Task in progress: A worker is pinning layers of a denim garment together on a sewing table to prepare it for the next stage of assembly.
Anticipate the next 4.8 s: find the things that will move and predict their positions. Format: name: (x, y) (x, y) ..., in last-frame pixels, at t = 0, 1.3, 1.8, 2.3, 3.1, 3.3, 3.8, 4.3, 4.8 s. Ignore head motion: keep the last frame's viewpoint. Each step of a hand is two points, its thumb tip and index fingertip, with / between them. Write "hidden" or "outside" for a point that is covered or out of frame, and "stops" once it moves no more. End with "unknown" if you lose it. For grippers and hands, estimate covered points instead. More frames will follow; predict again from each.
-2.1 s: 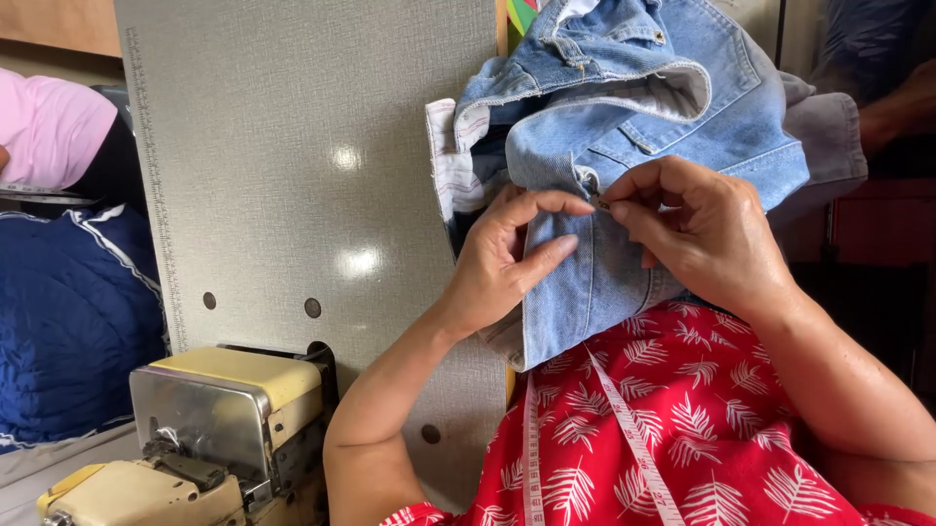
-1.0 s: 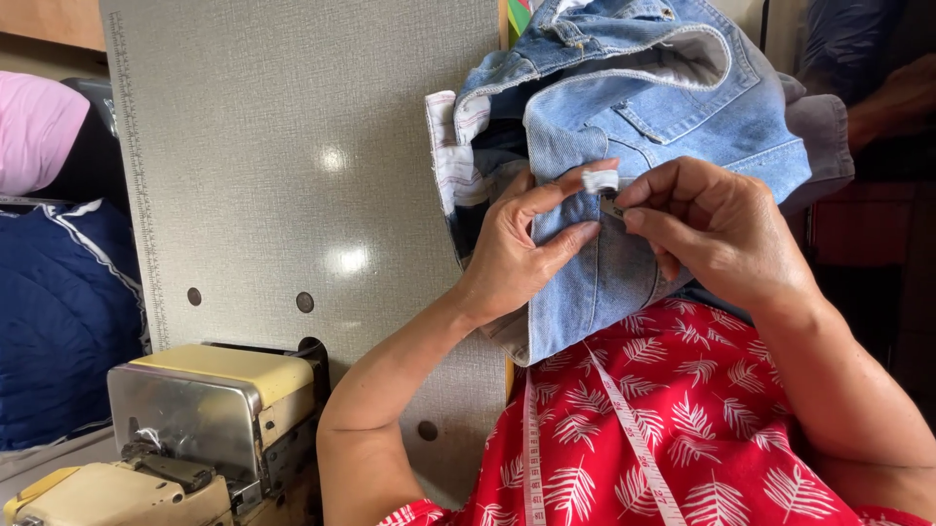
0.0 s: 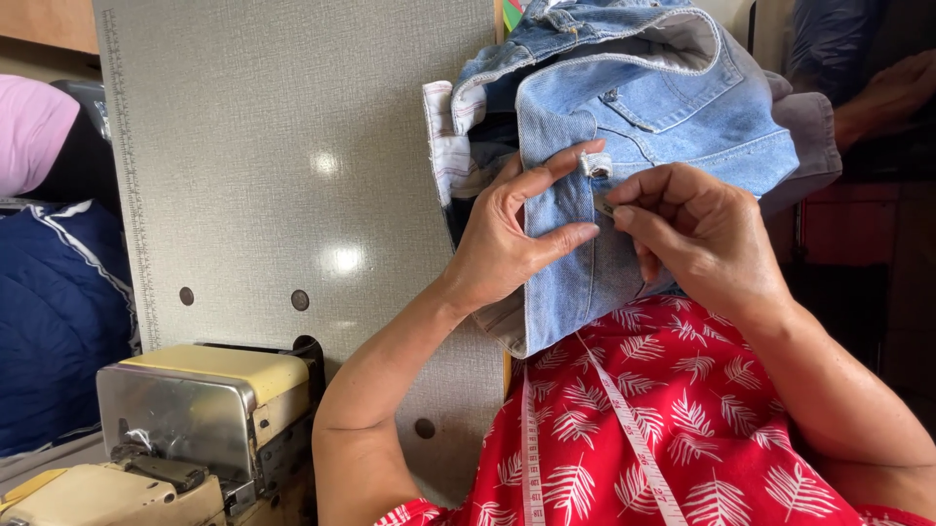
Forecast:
small metal razor blade: (604, 206) (600, 223) (596, 233) (606, 231) (600, 235) (602, 240) (599, 240) (597, 243) (598, 251)
left hand: (599, 230)/(597, 153) (595, 242)/(592, 140) (586, 245)/(580, 150) (599, 275)/(605, 202) (595, 281)/(604, 199) (593, 275)/(602, 192) stops
right hand: (617, 214)/(611, 203) (610, 224)/(603, 216) (606, 236)/(602, 227) (616, 235)/(611, 226) (610, 240)/(607, 233) (616, 247)/(615, 242) (609, 247)/(608, 238) (609, 251)/(608, 242) (609, 259)/(607, 252)

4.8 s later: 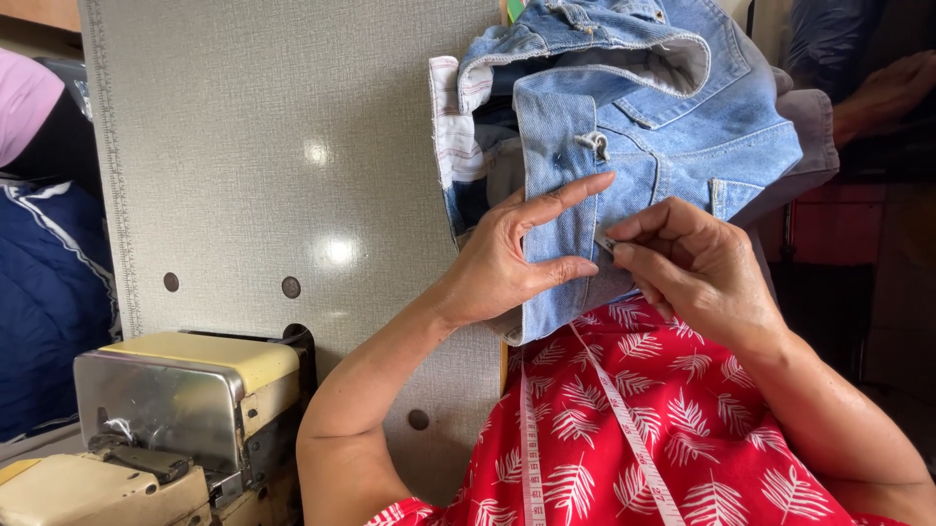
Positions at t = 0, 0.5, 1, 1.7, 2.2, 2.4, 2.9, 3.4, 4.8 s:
small metal razor blade: (605, 243) (602, 243) (597, 241) (596, 237) (594, 229) (593, 224) (589, 224) (588, 235) (579, 241)
left hand: (599, 270)/(609, 177) (599, 271)/(605, 173) (591, 260)/(605, 182) (574, 226)/(589, 208) (572, 221)/(576, 217) (572, 216)/(575, 216) (571, 211)/(574, 215) (571, 205)/(572, 206) (566, 203)/(563, 208)
right hand: (617, 251)/(614, 243) (615, 250)/(612, 242) (611, 249)/(605, 238) (611, 251)/(605, 240) (610, 240)/(601, 226) (609, 237)/(604, 223) (602, 235)/(600, 224) (603, 243)/(600, 236) (592, 251)/(588, 241)

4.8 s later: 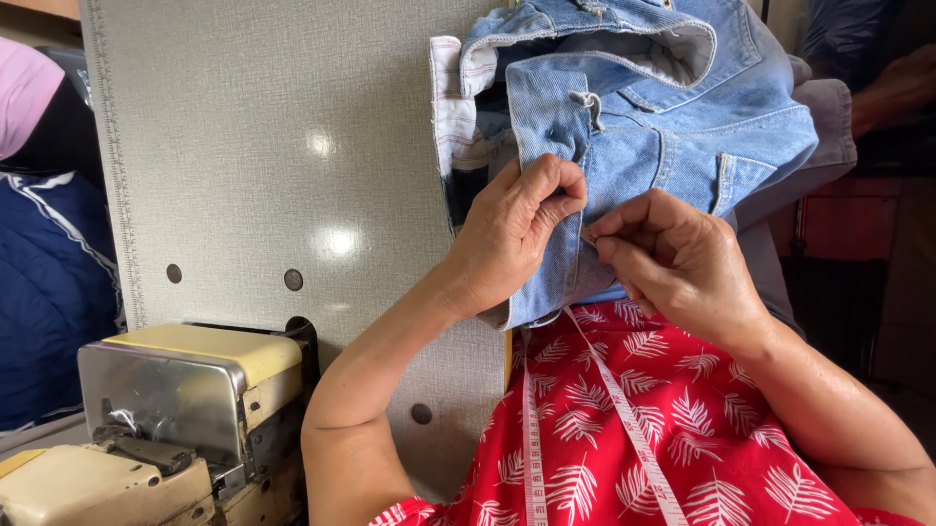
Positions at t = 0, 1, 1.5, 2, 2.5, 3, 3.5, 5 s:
light blue denim jeans: (632, 127) (640, 126) (658, 138) (751, 103) (934, 131) (776, 198) (746, 168) (763, 148)
left hand: (576, 198)/(572, 203) (574, 198)/(564, 137) (597, 216)/(515, 248) (702, 1)/(732, 19) unknown
right hand: (601, 247)/(597, 237) (597, 257)/(593, 248) (697, 193)/(691, 188) (756, 275)/(749, 277) outside (860, 253)/(863, 246) (845, 212)/(849, 205) (774, 156)/(757, 164)

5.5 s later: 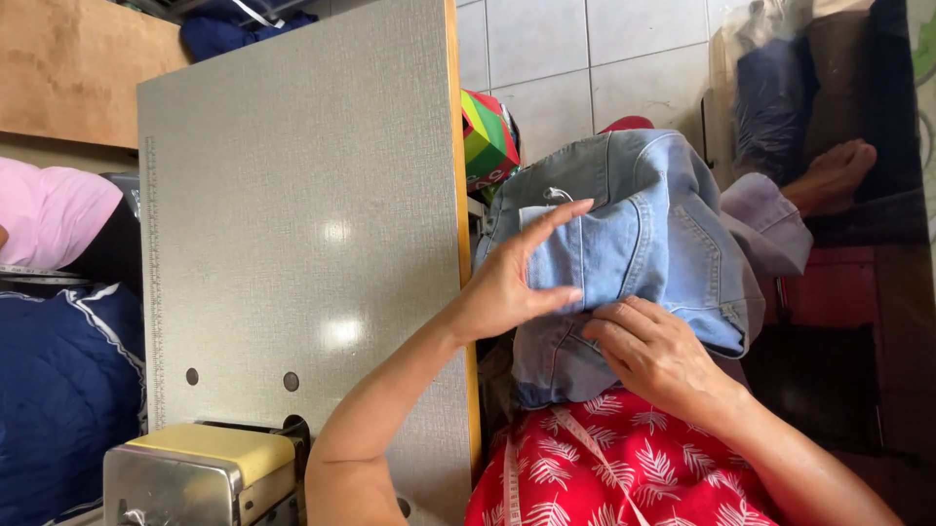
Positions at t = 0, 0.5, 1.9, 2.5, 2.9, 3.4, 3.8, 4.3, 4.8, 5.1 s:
light blue denim jeans: (626, 263) (630, 247) (609, 251) (602, 255) (595, 259) (587, 258) (583, 258) (578, 265) (583, 274) (584, 271)
small metal razor blade: hidden hidden (583, 237) (587, 243) (591, 250) (587, 257) (584, 260) (573, 274) (573, 284) (571, 283)
left hand: (579, 301)/(588, 201) (589, 197)/(605, 147) (553, 168)/(567, 164) (571, 214)/(568, 234) (578, 215)/(539, 239) (569, 210)/(531, 234) (565, 206)/(527, 235) (547, 242)/(533, 270) (547, 241)/(544, 262) (550, 238)/(548, 257)
right hand: (598, 334)/(593, 327) (601, 307)/(596, 289) (593, 239)/(592, 232) (596, 247)/(598, 240) (597, 251)/(602, 253) (596, 261)/(601, 261) (595, 268)/(600, 268) (581, 280)/(586, 273) (587, 295)/(591, 290) (580, 292)/(583, 284)

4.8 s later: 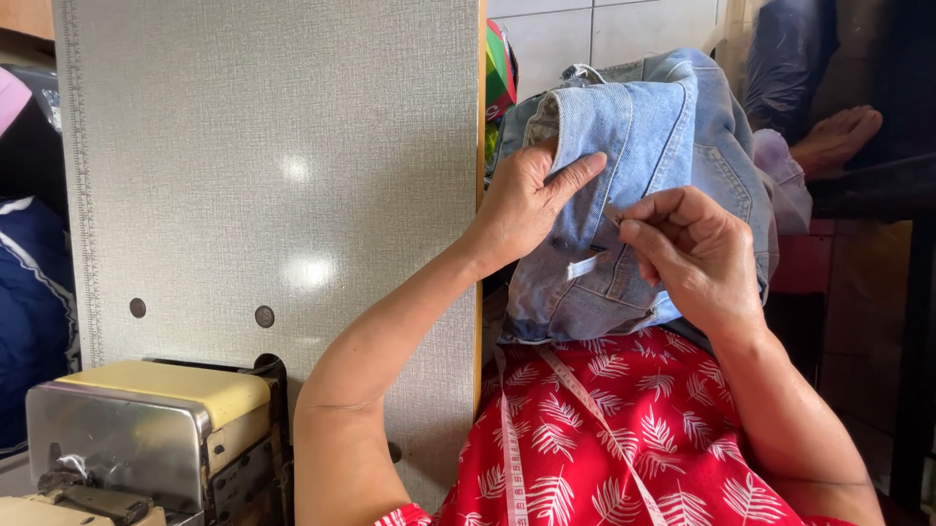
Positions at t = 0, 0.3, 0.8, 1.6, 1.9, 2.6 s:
light blue denim jeans: (632, 202) (632, 199) (628, 199) (624, 201) (623, 204) (632, 236)
small metal razor blade: (611, 216) (609, 214) (606, 222) (602, 225) (598, 233) (612, 263)
left hand: (596, 160)/(584, 187) (600, 157)/(588, 182) (596, 157)/(591, 173) (598, 158)/(575, 188) (574, 232)/(561, 239) (589, 240)/(596, 239)
right hand: (626, 229)/(630, 223) (619, 225)/(624, 216) (619, 235)/(623, 229) (615, 232)/(619, 230) (611, 240)/(614, 237) (622, 265)/(628, 264)

